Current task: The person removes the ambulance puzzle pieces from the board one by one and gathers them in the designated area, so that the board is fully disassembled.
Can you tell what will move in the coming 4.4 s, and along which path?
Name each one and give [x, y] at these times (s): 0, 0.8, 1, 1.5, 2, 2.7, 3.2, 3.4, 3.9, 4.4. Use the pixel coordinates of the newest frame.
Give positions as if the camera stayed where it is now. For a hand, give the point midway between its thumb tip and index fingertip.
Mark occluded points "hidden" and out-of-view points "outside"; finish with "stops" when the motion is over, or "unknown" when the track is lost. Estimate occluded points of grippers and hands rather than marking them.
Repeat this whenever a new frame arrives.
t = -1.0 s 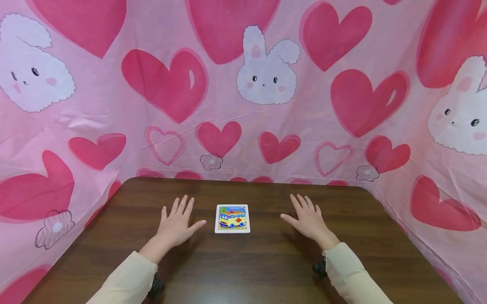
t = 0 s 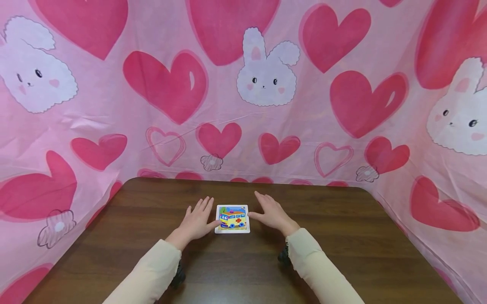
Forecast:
white ambulance puzzle board: [232, 219] [233, 219] [233, 219] [235, 223] [239, 230] [246, 244] [249, 250] stops
green tree corner puzzle piece: [223, 210] [224, 211] [223, 211] [225, 214] [229, 221] [235, 233] [238, 238] stops
blue puzzle piece with red siren: [233, 211] [233, 211] [233, 211] [235, 214] [239, 220] [246, 233] [247, 238] stops
blue and orange corner puzzle piece: [241, 211] [241, 211] [241, 211] [242, 214] [248, 221] [255, 233] [257, 238] stops
ambulance windshield puzzle piece: [224, 218] [224, 217] [224, 218] [226, 221] [230, 228] [237, 242] [238, 247] stops
left hand: [215, 213] [220, 224] [220, 225] [223, 229] [226, 238] [233, 257] [235, 264] stops
right hand: [252, 205] [240, 221] [240, 221] [243, 225] [249, 234] [257, 249] [259, 255] [260, 256] [250, 242] [239, 243]

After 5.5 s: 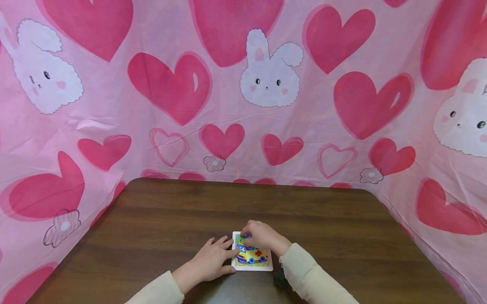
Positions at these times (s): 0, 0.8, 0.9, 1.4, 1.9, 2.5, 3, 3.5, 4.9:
green tree corner puzzle piece: [240, 239] [240, 237] [240, 237] [240, 238] [242, 236] [259, 226] [275, 223] [283, 226] [283, 228]
right hand: [241, 244] [242, 239] [242, 238] [242, 237] [244, 236] [262, 224] [279, 221] [286, 224] [282, 221]

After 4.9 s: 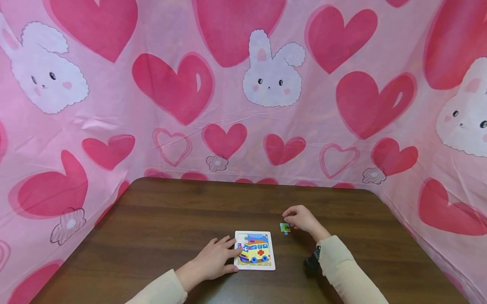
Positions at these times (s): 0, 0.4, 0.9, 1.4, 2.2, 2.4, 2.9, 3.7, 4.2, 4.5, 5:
blue puzzle piece with red siren: [253, 238] [253, 238] [253, 238] [253, 238] [253, 238] [253, 237] [253, 236] [255, 234] [266, 226] [277, 222] [294, 222]
right hand: [285, 221] [272, 220] [258, 229] [249, 241] [247, 245] [247, 244] [252, 237] [257, 233] [269, 224] [280, 221] [296, 221]

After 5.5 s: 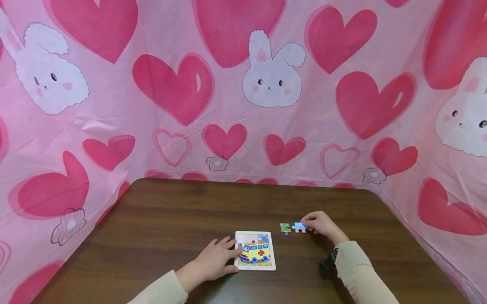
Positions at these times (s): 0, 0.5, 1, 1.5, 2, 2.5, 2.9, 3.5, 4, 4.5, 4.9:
right hand: [303, 226] [304, 226] [303, 224] [292, 217] [275, 221] [263, 239] [260, 247] [260, 248] [261, 245] [261, 239] [264, 237]

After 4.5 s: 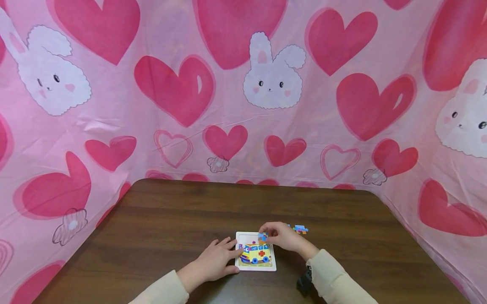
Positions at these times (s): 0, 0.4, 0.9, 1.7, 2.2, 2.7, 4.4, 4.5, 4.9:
blue and orange corner puzzle piece: [263, 238] [265, 238] [271, 233] [292, 220] [308, 221] [316, 227] hidden hidden [316, 230]
right hand: [261, 239] [265, 238] [272, 231] [295, 219] [311, 219] [319, 226] [284, 222] [279, 225] [259, 239]

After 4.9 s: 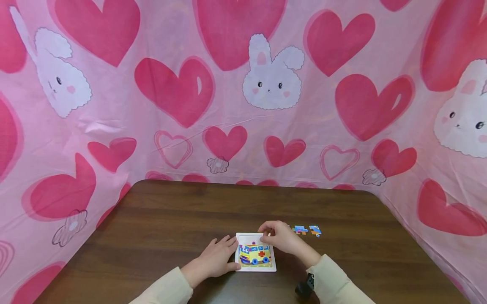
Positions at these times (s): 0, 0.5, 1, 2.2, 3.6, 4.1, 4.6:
ambulance windshield puzzle piece: [244, 249] [244, 249] [244, 249] [245, 248] [277, 232] [288, 240] [289, 242]
right hand: [259, 239] [247, 253] [247, 255] [248, 250] [281, 232] [292, 239] [292, 241]

